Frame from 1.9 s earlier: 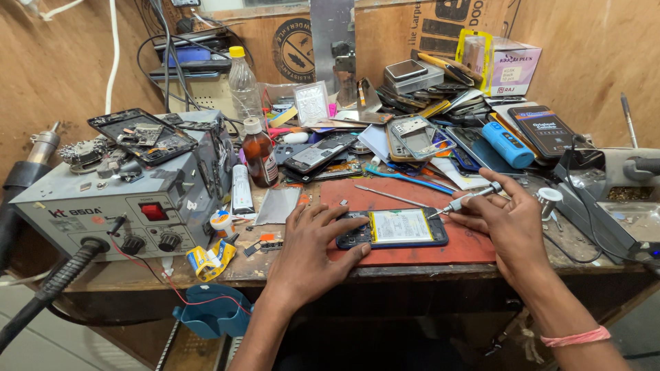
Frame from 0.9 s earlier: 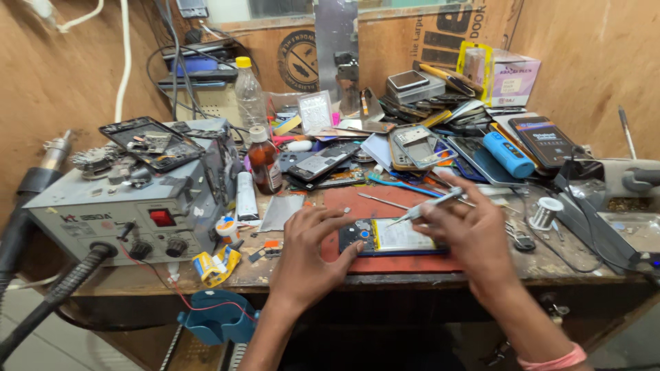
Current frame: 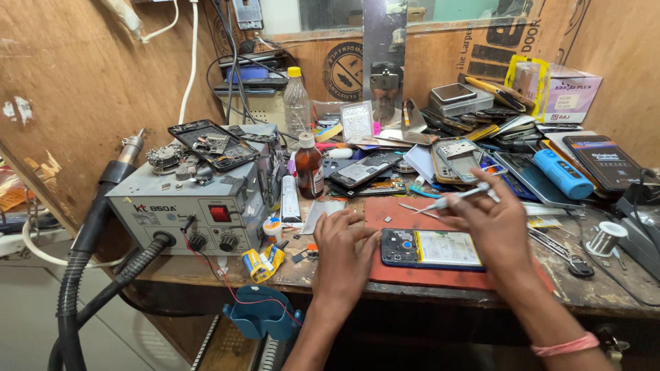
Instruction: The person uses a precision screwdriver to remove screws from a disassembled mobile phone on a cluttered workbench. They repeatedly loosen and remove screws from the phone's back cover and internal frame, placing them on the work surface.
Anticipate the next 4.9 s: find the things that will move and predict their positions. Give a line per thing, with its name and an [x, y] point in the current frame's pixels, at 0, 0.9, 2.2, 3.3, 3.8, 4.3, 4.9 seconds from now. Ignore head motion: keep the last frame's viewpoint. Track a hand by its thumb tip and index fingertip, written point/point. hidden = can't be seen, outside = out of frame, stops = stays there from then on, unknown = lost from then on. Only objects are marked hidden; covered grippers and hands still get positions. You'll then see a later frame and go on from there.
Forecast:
silver precision screwdriver: [454, 199] [501, 206] [397, 209] [444, 230] [441, 231] [455, 227] [448, 230]
left hand: [378, 237]/[376, 232] [334, 223]/[320, 213] [325, 210]/[337, 203] [384, 253]/[393, 246] [383, 254]/[396, 248] [398, 264]/[389, 217] [398, 267]/[390, 215]
right hand: [454, 200]/[471, 172] [504, 202]/[529, 176] [394, 209]/[410, 171] [448, 228]/[453, 196] [447, 231]/[451, 198] [460, 225]/[464, 193] [454, 229]/[457, 198]

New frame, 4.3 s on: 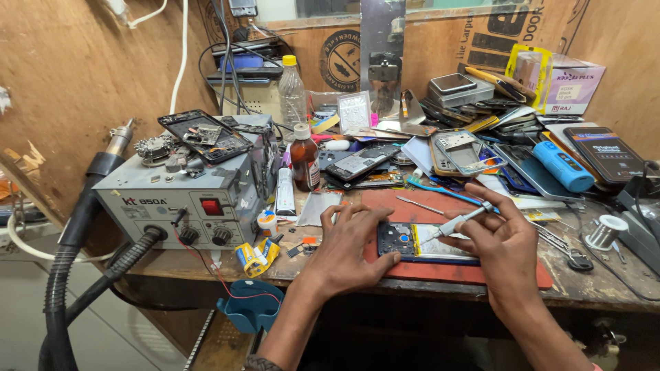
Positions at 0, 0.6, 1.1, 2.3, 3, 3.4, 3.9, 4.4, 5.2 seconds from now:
silver precision screwdriver: [457, 223] [449, 226] [439, 230] [447, 219] [433, 223] [434, 223] [435, 223] [437, 224] [408, 226]
right hand: [462, 220]/[466, 187] [456, 225]/[459, 193] [445, 229]/[448, 194] [457, 221]/[463, 188] [435, 228]/[441, 193] [438, 226]/[443, 191] [438, 226]/[440, 192] [437, 227]/[442, 192] [404, 230]/[401, 181]

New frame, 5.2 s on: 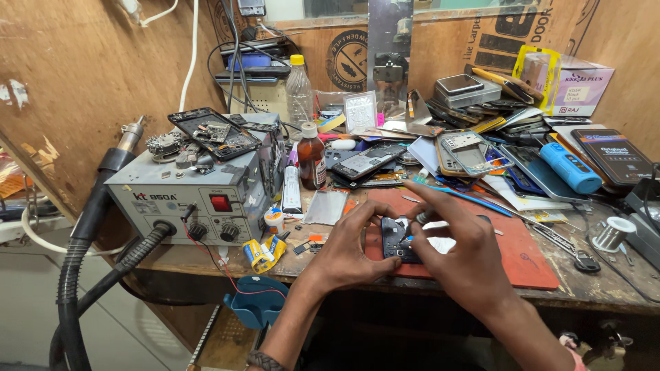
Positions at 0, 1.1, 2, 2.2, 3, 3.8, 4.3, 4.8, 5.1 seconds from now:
silver precision screwdriver: [417, 224] [409, 210] [407, 203] [409, 207] [424, 215] [370, 202] [368, 213] [367, 212] [431, 181]
left hand: [397, 260]/[392, 215] [395, 264]/[388, 220] [395, 265]/[384, 222] [392, 266]/[382, 224] [388, 250]/[380, 215] [312, 203]/[325, 192] [315, 202]/[330, 193] [319, 203]/[335, 197] [378, 241]/[373, 210]
right hand: [412, 228]/[410, 179] [391, 213]/[395, 176] [390, 214]/[386, 170] [393, 203]/[393, 157] [411, 219]/[419, 179] [366, 203]/[371, 166] [367, 216]/[366, 175] [364, 215]/[364, 174] [430, 184]/[443, 147]

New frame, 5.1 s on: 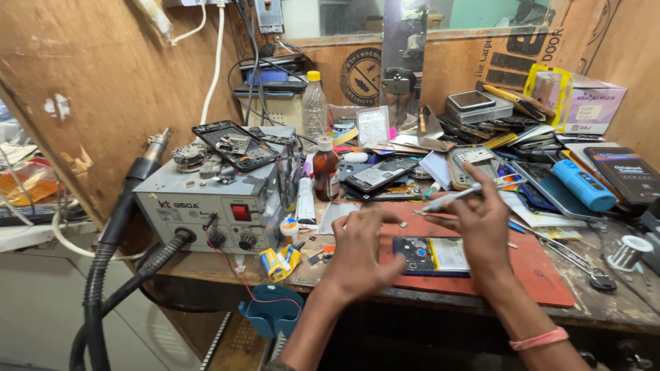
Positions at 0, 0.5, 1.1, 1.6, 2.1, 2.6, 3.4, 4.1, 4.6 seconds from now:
silver precision screwdriver: [449, 199] [484, 212] [457, 220] [430, 218] stops
left hand: [396, 256]/[391, 225] [414, 283]/[398, 229] [413, 283]/[401, 226] [411, 282]/[395, 240] [413, 280]/[393, 237] [412, 280]/[394, 238] [412, 281]/[394, 240] [413, 280]/[397, 230] [414, 280]/[397, 230]
right hand: [448, 202]/[461, 167] [487, 208]/[502, 182] [454, 222]/[475, 179] [417, 210]/[436, 183] [415, 211]/[435, 189] [414, 212]/[434, 190] [413, 211]/[435, 187] [414, 214]/[433, 175] [417, 216]/[433, 178]

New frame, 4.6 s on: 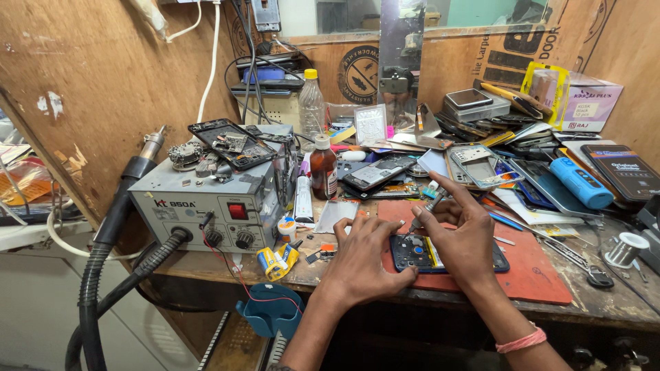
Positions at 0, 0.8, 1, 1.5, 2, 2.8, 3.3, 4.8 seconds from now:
silver precision screwdriver: [424, 214] [428, 216] [429, 216] [428, 217] [426, 218] [415, 215] [407, 209] [406, 209]
left hand: [412, 276]/[394, 226] [412, 276]/[395, 226] [412, 276]/[394, 226] [412, 276]/[395, 226] [406, 268]/[398, 234] [405, 265]/[395, 242] [406, 266]/[395, 235] [403, 265]/[393, 227]
right hand: [415, 212]/[430, 174] [427, 215]/[434, 171] [429, 216]/[434, 172] [427, 217]/[430, 175] [423, 217]/[426, 175] [402, 218]/[411, 168] [391, 217]/[391, 175] [392, 217]/[386, 176]

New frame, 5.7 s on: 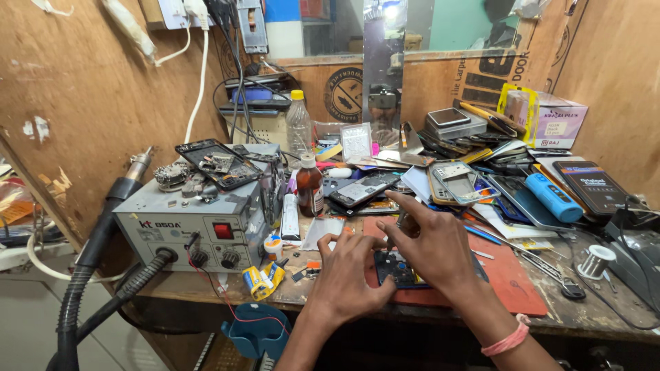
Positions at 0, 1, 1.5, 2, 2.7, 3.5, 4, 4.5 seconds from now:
silver precision screwdriver: [399, 225] [392, 226] [420, 227] [365, 239] [433, 217] [480, 230] [452, 242] [445, 244]
left hand: [391, 282]/[382, 245] [377, 270]/[373, 242] [295, 229]/[312, 216] [297, 230]/[317, 218] [384, 271]/[370, 240] [399, 289]/[387, 233] [397, 288]/[377, 242] [397, 287]/[377, 245]
right hand: [385, 224]/[391, 192] [379, 236]/[373, 195] [411, 228]/[424, 194] [362, 241]/[372, 201] [439, 217]/[452, 187] [485, 234]/[499, 197] [451, 247]/[456, 207] [445, 246]/[450, 211]

